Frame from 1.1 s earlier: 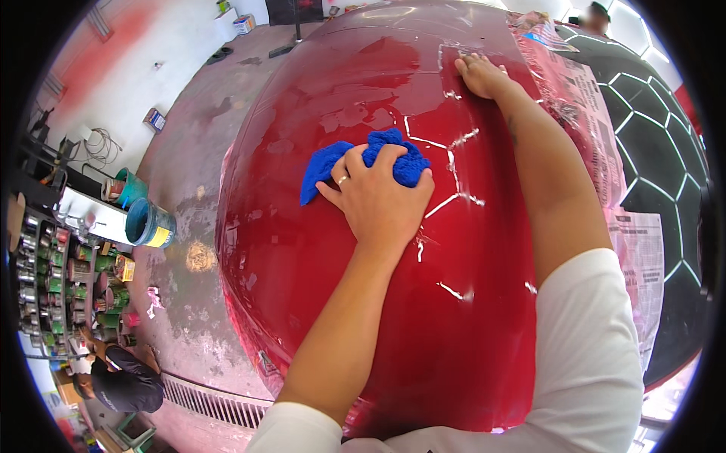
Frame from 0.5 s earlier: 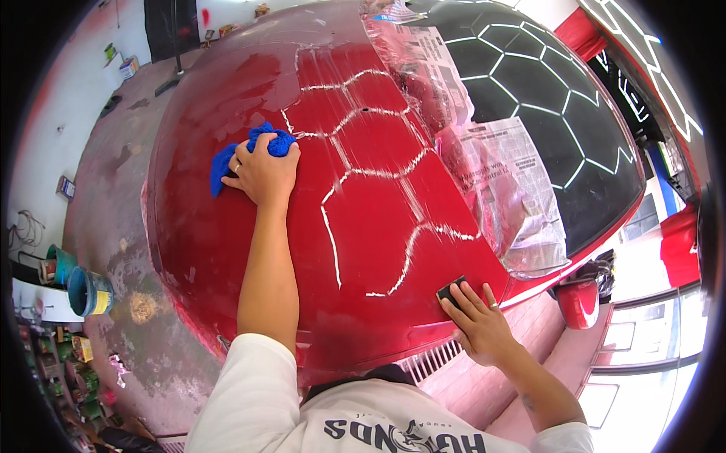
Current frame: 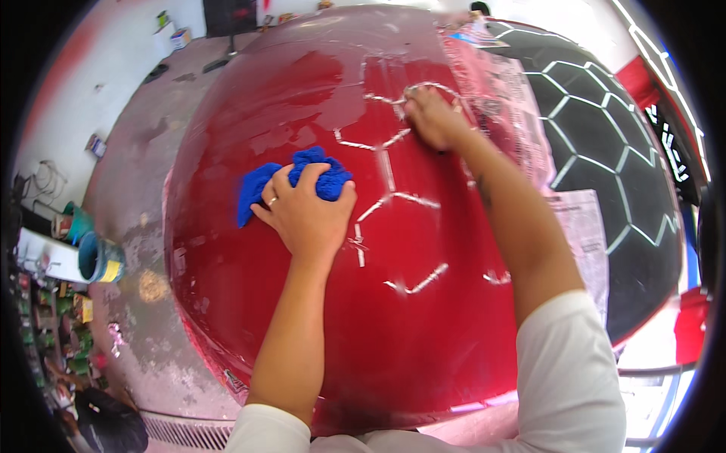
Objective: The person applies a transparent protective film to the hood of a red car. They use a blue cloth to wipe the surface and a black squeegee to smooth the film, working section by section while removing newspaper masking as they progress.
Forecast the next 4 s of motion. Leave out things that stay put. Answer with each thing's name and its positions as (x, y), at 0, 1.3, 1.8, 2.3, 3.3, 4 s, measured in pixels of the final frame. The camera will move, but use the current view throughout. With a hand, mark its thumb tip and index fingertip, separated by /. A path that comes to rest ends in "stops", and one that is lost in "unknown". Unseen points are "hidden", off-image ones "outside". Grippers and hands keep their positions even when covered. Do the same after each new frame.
blue cloth: (295, 181) (517, 343) (416, 358) (236, 277) (246, 270) (226, 253)
black squeegee: hidden outside (471, 447) outside (189, 449) (163, 376)
left hand: (343, 187)/(321, 168) (512, 389)/(531, 367) (406, 384)/(422, 373) (243, 309)/(246, 290) (249, 321)/(257, 292) (190, 278)/(201, 273)
right hand: (408, 106)/(411, 91) outside/(488, 443) outside/(485, 428) outside (199, 451)/(202, 446) (167, 378)/(177, 378)

